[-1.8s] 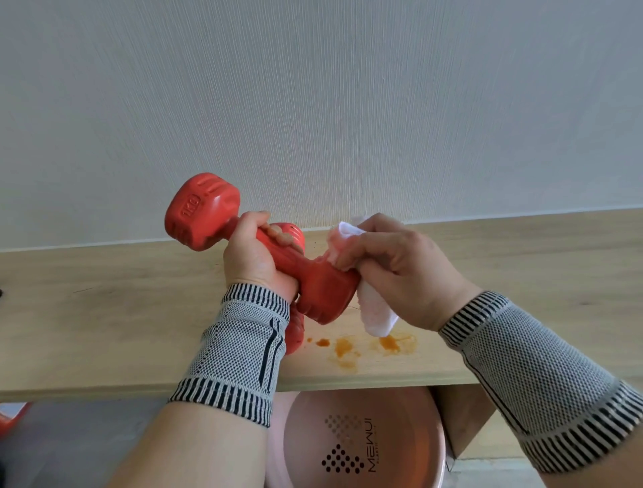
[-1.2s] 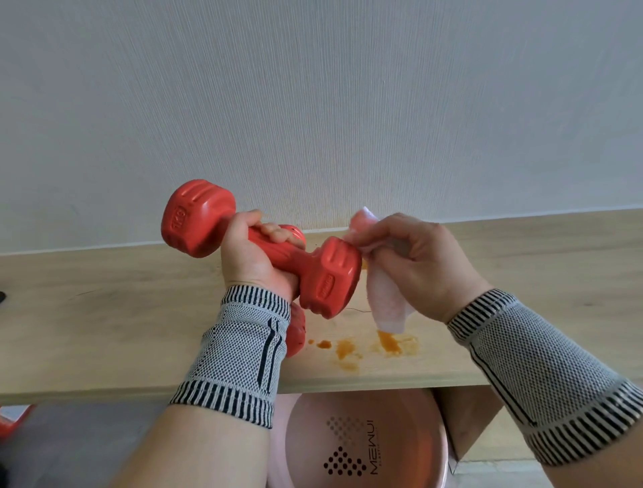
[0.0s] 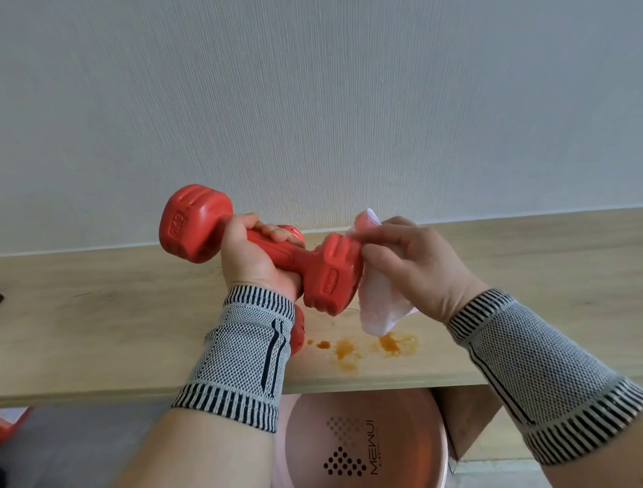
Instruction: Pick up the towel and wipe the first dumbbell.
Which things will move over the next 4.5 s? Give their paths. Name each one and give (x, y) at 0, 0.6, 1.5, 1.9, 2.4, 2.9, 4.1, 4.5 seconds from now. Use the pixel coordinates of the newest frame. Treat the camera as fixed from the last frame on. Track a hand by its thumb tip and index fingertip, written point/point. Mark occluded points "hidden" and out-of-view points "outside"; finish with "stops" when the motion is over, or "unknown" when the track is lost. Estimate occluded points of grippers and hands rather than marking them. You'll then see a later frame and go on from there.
red 1 kg dumbbell: (264, 249) (279, 232) (272, 231) (271, 231) (270, 238) (266, 234) (278, 229) (288, 224)
small white towel: (379, 279) (373, 273) (369, 270) (365, 270) (361, 282) (368, 272) (372, 274) (387, 255)
left hand: (262, 211)/(258, 228) (264, 188)/(280, 214) (266, 196)/(275, 209) (266, 198)/(274, 210) (266, 204)/(274, 216) (260, 202)/(269, 214) (273, 196)/(279, 206) (281, 191)/(288, 200)
right hand: (350, 251)/(341, 238) (329, 304)/(349, 232) (364, 256)/(348, 248) (363, 256)/(345, 252) (353, 266)/(330, 260) (355, 251)/(360, 203) (346, 245)/(350, 246) (358, 233)/(364, 231)

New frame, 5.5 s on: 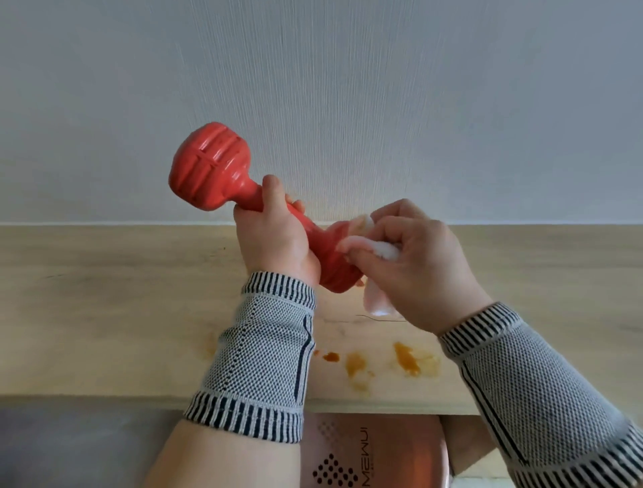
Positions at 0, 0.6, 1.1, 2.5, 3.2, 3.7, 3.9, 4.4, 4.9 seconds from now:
red 1 kg dumbbell: (275, 212) (276, 216) (276, 220) (271, 227) (265, 227) (277, 217) (280, 222) (269, 228) (259, 229)
small white towel: (375, 263) (383, 271) (386, 275) (385, 266) (381, 273) (390, 263) (391, 273) (401, 275) (390, 277)
left hand: (267, 176)/(275, 186) (271, 180)/(277, 188) (274, 184)/(281, 194) (264, 189)/(276, 203) (262, 188)/(271, 200) (274, 177)/(281, 188) (278, 180)/(283, 191) (273, 180)/(268, 203) (266, 182)/(263, 203)
right hand: (345, 245)/(356, 256) (351, 244)/(357, 253) (355, 236)/(360, 242) (353, 248)/(354, 249) (345, 259)/(346, 260) (352, 248)/(361, 245) (360, 236)/(368, 237) (370, 241)/(375, 236) (346, 249)/(362, 250)

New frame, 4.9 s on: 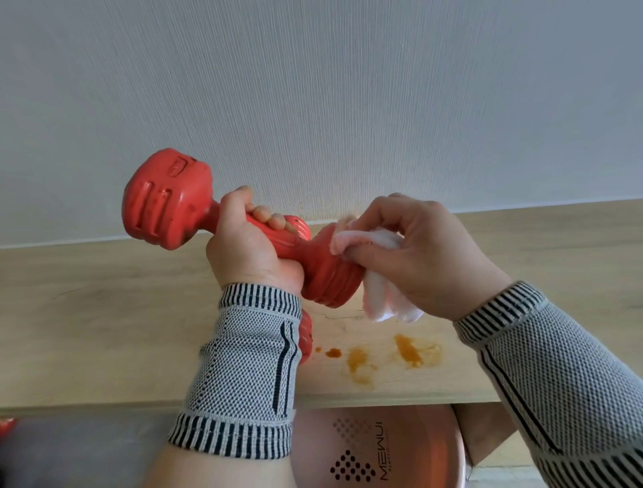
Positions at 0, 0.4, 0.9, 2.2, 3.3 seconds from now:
small white towel: (381, 270) (381, 265) (383, 263) (385, 256) (356, 258)
left hand: (255, 186)/(253, 207) (258, 192)/(254, 210) (256, 192)/(252, 210) (255, 188)/(250, 208) (270, 197)/(255, 212)
right hand: (336, 246)/(352, 245) (343, 232)/(356, 234) (342, 231)/(352, 232) (363, 224)/(364, 212) (354, 251)/(328, 263)

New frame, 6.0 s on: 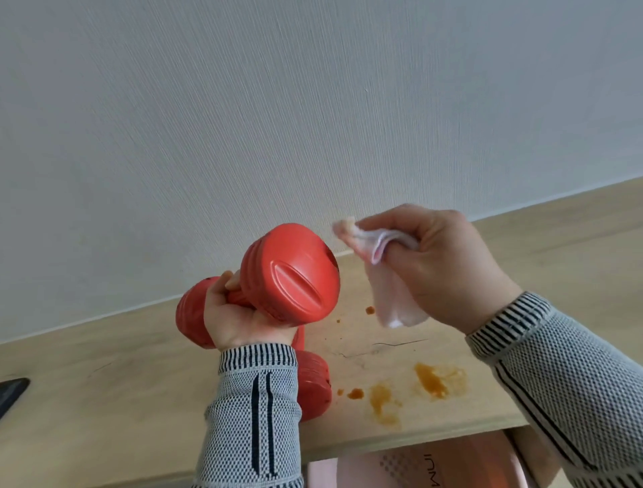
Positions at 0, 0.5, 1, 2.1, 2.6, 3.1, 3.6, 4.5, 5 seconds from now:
red 1 kg dumbbell: hidden hidden (244, 286) (285, 278) (310, 276) (281, 252) (291, 263) (318, 260) (350, 274)
small white towel: (386, 274) (373, 265) (391, 277) (376, 282) (385, 286) (392, 260) (340, 283) (405, 277) (403, 256)
right hand: (364, 238)/(351, 236) (352, 248)/(348, 238) (364, 241)/(370, 243) (357, 263)/(350, 281) (365, 271)/(349, 299) (367, 238)/(338, 268) (325, 295)/(329, 257) (378, 256)/(366, 295) (396, 239)/(386, 242)

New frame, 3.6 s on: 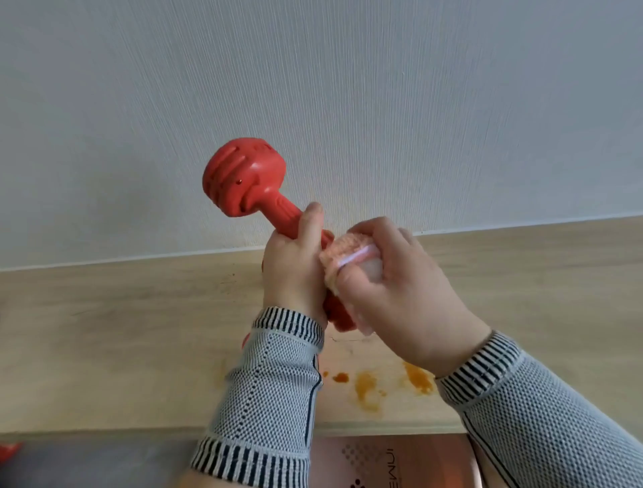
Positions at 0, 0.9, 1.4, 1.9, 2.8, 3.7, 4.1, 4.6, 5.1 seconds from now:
red 1 kg dumbbell: (300, 234) (328, 236) (361, 255) (376, 293) (372, 314) (379, 321) (377, 323) (382, 305) (316, 238)
small white towel: (352, 261) (413, 268) (416, 246) (410, 272) (392, 232) (472, 229) (409, 233) (446, 241) (469, 234)
left hand: (316, 199)/(329, 236) (338, 201)/(364, 234) (360, 233)/(388, 247) (375, 237)/(406, 256) (380, 262)/(394, 282) (385, 268)/(397, 291) (384, 267)/(395, 290) (406, 267)/(405, 280) (374, 248)/(356, 227)
right hand: (337, 269)/(342, 234) (389, 243)/(369, 280) (412, 228)/(401, 229) (390, 261)/(391, 258) (392, 235)/(381, 197) (479, 194)/(478, 183) (410, 228)/(387, 212) (445, 202)/(431, 218) (493, 173)/(460, 185)

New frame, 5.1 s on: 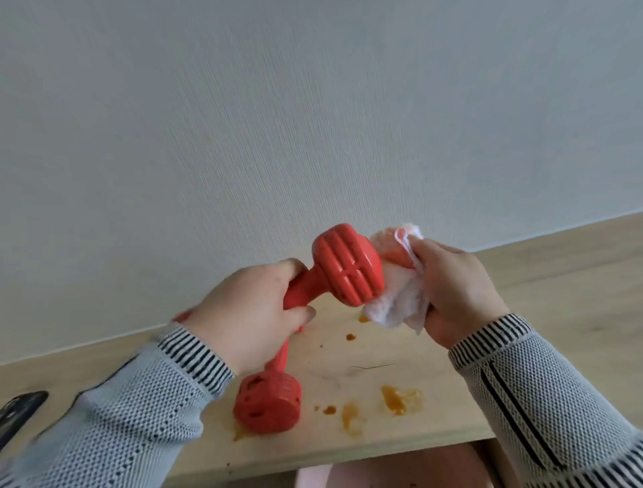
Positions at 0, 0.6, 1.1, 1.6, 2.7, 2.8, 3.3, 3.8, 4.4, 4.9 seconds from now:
red 1 kg dumbbell: (279, 301) (286, 270) (307, 247) (314, 253) (277, 309) (274, 316) (283, 313) (295, 307) (290, 315) (294, 312)
small white towel: (398, 279) (361, 321) (351, 348) (353, 349) (393, 319) (388, 306) (336, 308) (342, 311) (340, 328) (350, 319)
left hand: (323, 302)/(310, 287) (311, 270)/(311, 276) (318, 253)/(307, 262) (337, 274)/(351, 270) (284, 261)/(283, 285) (286, 270)/(283, 300) (298, 269)/(293, 306) (307, 263)/(308, 301) (301, 276)/(299, 302) (304, 271)/(301, 302)
right hand: (406, 231)/(384, 243) (362, 276)/(342, 291) (341, 283)/(328, 301) (337, 282)/(328, 301) (393, 275)/(380, 284) (390, 263)/(376, 271) (325, 311)/(339, 332) (329, 299)/(360, 333) (328, 310)/(356, 344) (326, 301)/(353, 334)

